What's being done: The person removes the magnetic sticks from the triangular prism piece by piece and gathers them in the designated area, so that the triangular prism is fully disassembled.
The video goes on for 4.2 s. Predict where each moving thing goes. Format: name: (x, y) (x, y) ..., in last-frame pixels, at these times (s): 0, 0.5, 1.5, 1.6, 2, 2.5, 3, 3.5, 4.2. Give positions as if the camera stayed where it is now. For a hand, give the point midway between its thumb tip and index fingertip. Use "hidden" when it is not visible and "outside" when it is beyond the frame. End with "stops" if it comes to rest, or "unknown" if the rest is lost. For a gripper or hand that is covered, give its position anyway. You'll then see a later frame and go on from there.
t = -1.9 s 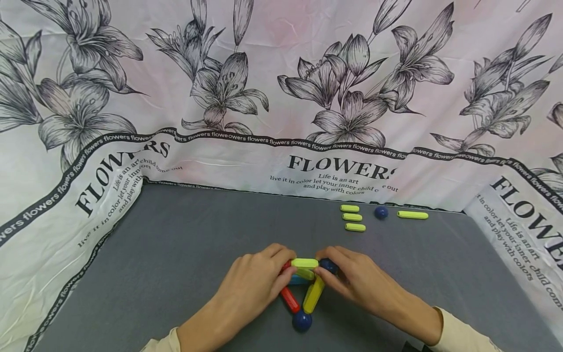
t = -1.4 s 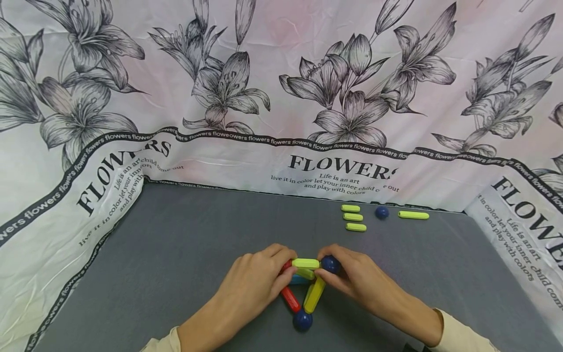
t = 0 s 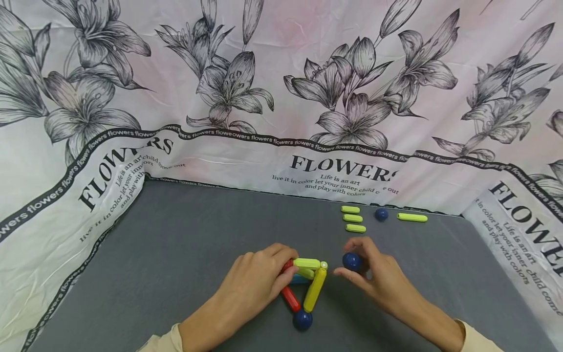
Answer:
dark blue magnetic ball: (352, 261) (380, 241) (385, 226) (385, 226) stops
right hand: (345, 259) (375, 239) (385, 226) (385, 226) (386, 226) (370, 231) (310, 265) (299, 266) (298, 263)

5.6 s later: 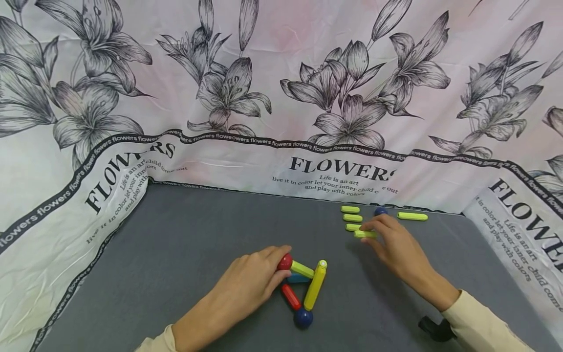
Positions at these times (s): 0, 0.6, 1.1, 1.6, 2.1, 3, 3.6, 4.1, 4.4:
short lime green magnetic stick: (323, 263) (323, 263) (323, 263) (323, 263) (323, 263) (322, 263) (328, 266) (334, 269) (333, 270)
right hand: (366, 235) (361, 238) (360, 238) (359, 239) (355, 240) (321, 271) (324, 272) stops

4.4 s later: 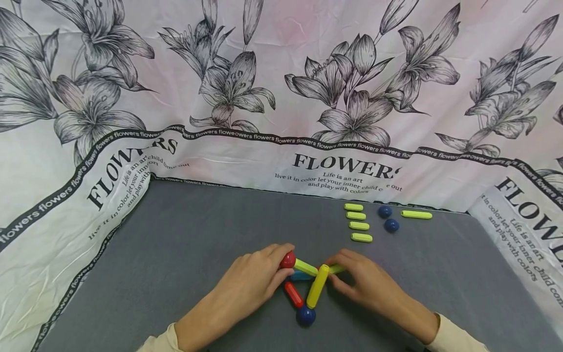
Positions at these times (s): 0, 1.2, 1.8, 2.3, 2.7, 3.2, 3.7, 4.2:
short lime green magnetic stick: (337, 269) (366, 252) stops
long yellow magnetic stick: (318, 286) (318, 286) (318, 286) (318, 286) (318, 286) (317, 288) (323, 280) (330, 285)
right hand: (330, 271) (364, 251) (365, 249) (363, 249) (363, 250) (330, 288) (317, 305) (317, 306)

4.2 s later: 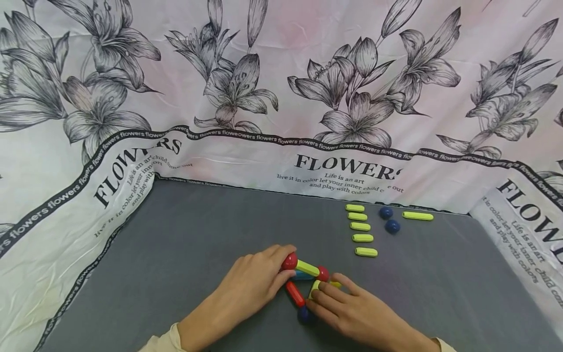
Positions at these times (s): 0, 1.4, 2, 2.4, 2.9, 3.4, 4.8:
long yellow magnetic stick: (332, 285) (371, 273) (406, 252) (418, 238) (421, 227) (419, 226) (428, 227)
right hand: (319, 305) (349, 284) (406, 254) (414, 239) (412, 227) (413, 227) (297, 259)

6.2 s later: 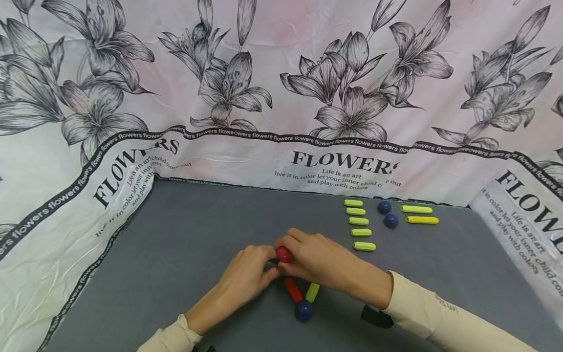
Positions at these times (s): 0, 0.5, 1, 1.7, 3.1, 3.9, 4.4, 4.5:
red magnetic ball: (284, 254) (284, 253) (294, 242) (358, 232) (398, 237) stops
right hand: (283, 258) (282, 256) (291, 245) (353, 233) (395, 238) (359, 241) (316, 258) (313, 258)

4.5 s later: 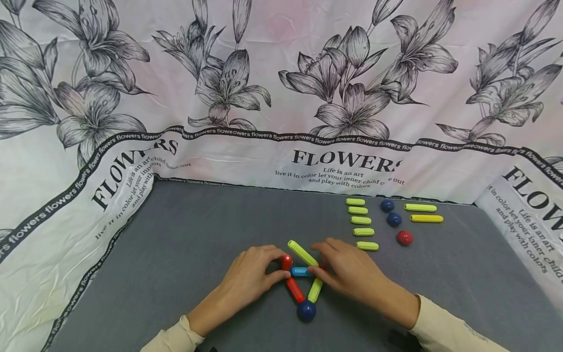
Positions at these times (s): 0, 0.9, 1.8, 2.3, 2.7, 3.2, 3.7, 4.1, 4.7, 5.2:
long lime green magnetic stick: (303, 254) (304, 253) (328, 264) (341, 260) (404, 239) (438, 235) (436, 239) (433, 235) (435, 231) (435, 231)
triangular magnetic stick-and-ball assembly: (304, 285) (303, 285) (303, 285) (304, 285) (304, 284) (304, 284) (304, 285) (299, 288) (290, 300) (295, 304)
left hand: (295, 268) (294, 268) (294, 268) (295, 267) (295, 268) (294, 269) (296, 266) (295, 267) (299, 278) (307, 284)
right hand: (314, 259) (313, 263) (325, 272) (343, 266) (404, 247) (443, 241) (443, 240) (440, 235) (341, 253) (311, 281)

